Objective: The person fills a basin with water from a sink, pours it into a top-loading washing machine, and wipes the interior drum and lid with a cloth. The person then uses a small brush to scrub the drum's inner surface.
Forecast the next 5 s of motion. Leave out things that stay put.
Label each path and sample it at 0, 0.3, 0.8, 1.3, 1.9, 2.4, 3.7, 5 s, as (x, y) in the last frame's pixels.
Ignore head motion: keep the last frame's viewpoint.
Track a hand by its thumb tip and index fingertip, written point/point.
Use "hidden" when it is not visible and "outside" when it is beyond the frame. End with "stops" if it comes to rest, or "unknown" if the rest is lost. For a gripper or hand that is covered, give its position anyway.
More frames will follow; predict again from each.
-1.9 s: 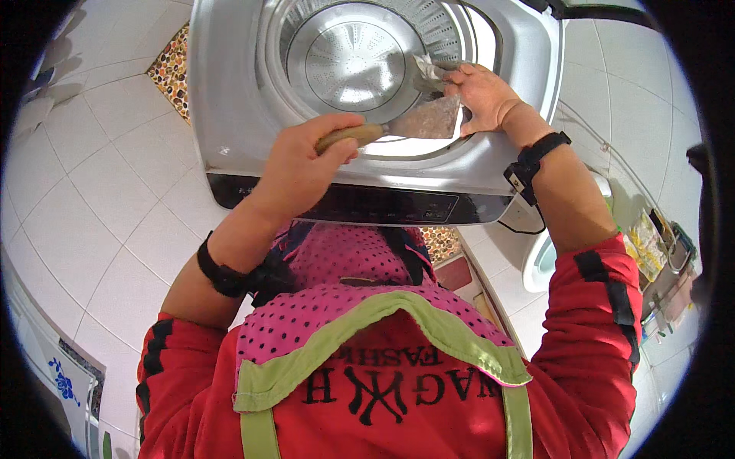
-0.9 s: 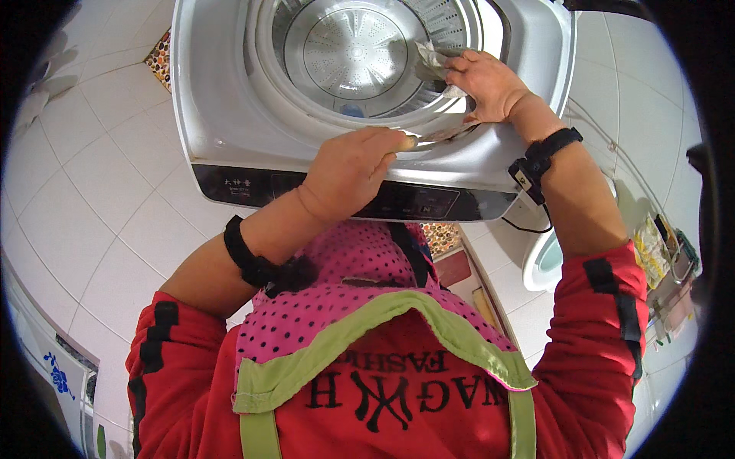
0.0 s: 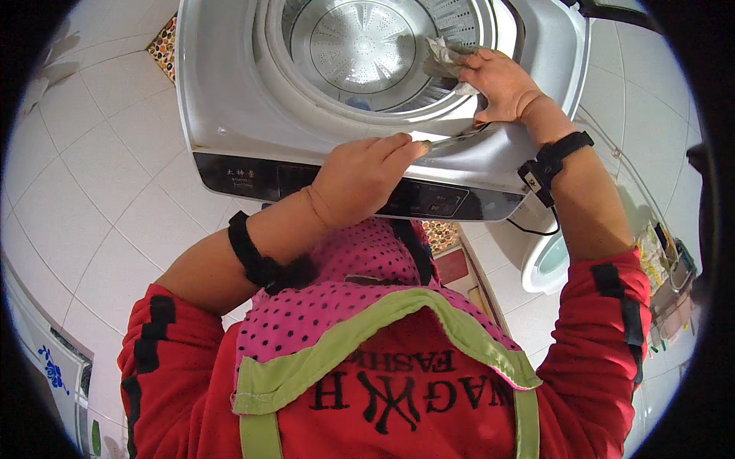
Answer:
metal scraper with wooden handle: (441, 141) (442, 137) (404, 93) (377, 66) (376, 107) (406, 129) (413, 101) (470, 114)
gray cleaning cloth: (446, 61) (446, 60) (447, 54) (469, 91) (441, 57) (443, 52) stops
left hand: (400, 165)/(420, 149) (403, 154)/(417, 137) (364, 106)/(368, 92) (314, 89)/(327, 75) (325, 138)/(354, 107) (372, 146)/(385, 126) (375, 125)/(387, 109) (454, 133)/(431, 116)
right hand: (482, 113)/(464, 75) (483, 115)/(464, 77) (486, 122)/(471, 79) (485, 125)/(468, 82) (483, 120)/(463, 80) (477, 116)/(460, 76) (478, 115)/(462, 70) (469, 81)/(457, 67)

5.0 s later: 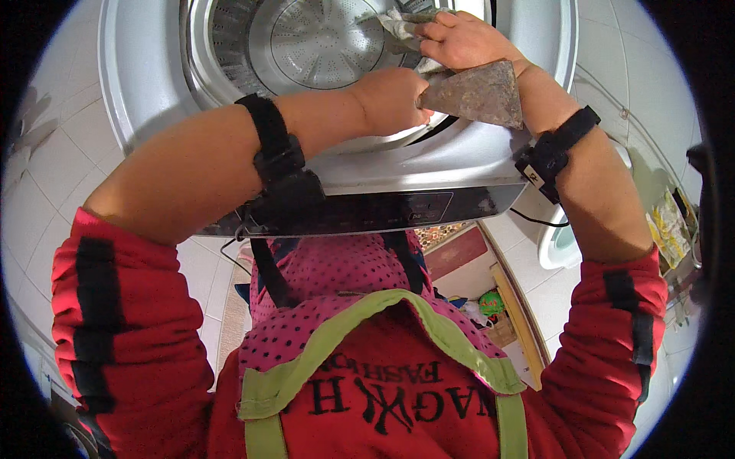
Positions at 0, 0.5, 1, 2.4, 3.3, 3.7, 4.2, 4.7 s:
metal scraper with wooden handle: (450, 96) (448, 54) (370, 33) (386, 46) (386, 48) (390, 48) (390, 44) (378, 50)
left hand: (435, 121)/(406, 106) (418, 85)/(412, 57) (371, 53)/(368, 54) (426, 124)/(423, 123) unknown
right hand: (444, 58)/(428, 45) (442, 107)/(418, 47) (450, 98)/(426, 54) (449, 90)/(414, 39) (448, 95)/(415, 37) (452, 100)/(417, 39) (448, 100)/(417, 38) (446, 98)/(416, 44)

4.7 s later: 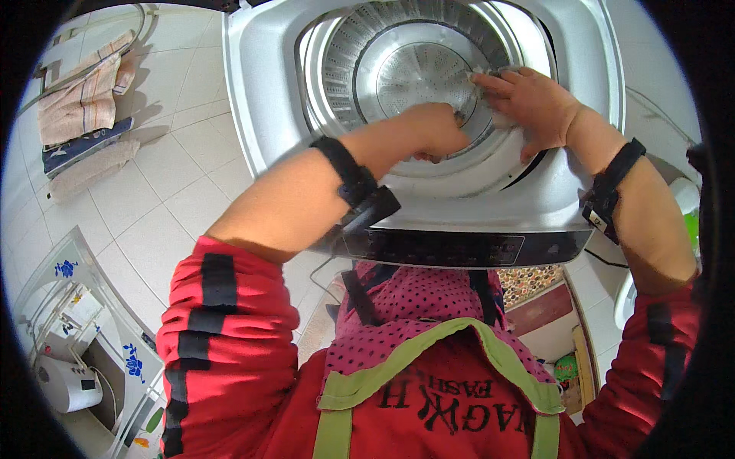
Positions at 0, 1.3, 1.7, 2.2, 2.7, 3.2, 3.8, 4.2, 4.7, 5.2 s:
metal scraper with wooden handle: (470, 106) (295, 104) (370, 93) (363, 75) (366, 72) (380, 65) (412, 56) (434, 51) hidden hidden
gray cleaning cloth: (491, 98) (503, 85) (500, 93) (495, 95) (524, 95) (420, 182) (518, 138) (509, 144) (510, 132) (428, 172)
left hand: (460, 141)/(441, 137) (295, 147)/(289, 156) (349, 103)/(337, 109) (338, 93)/(333, 88) (340, 98)/(336, 93) (351, 90)/(359, 74) (365, 78)/(358, 67) (399, 55)/(400, 43) (388, 41)/(391, 28) (387, 46)/(392, 30)
right hand: (530, 149)/(501, 99) (546, 149)/(534, 112) (553, 156)/(526, 114) (534, 120)/(507, 84) (586, 143)/(557, 131) (425, 195)/(422, 190) (546, 199)/(531, 186) (532, 199)/(530, 189) (526, 186)/(536, 178) (394, 190)/(420, 196)

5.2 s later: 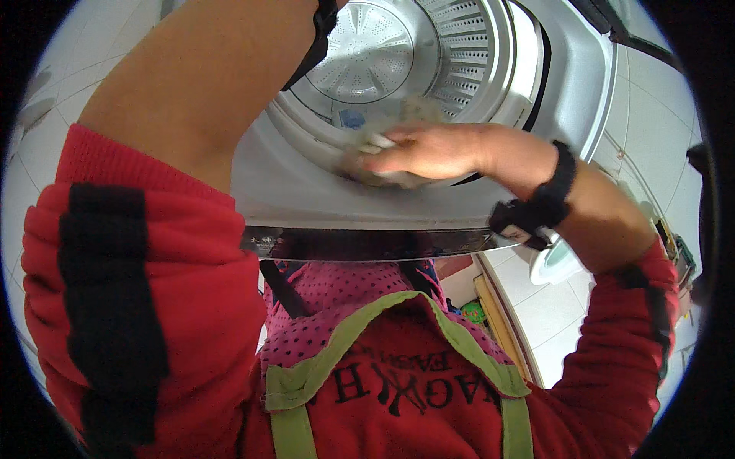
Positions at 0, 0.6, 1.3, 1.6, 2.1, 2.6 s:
gray cleaning cloth: (393, 143) (475, 112) (444, 125) (457, 119) (441, 124) (398, 132)
left hand: outside outside outside (304, 4)/outside outside outside
right hand: (358, 166)/(370, 170) (452, 174)/(470, 162) (449, 178)/(467, 168) (474, 167)/(487, 157) (414, 180)/(431, 169) (365, 165)/(387, 151)

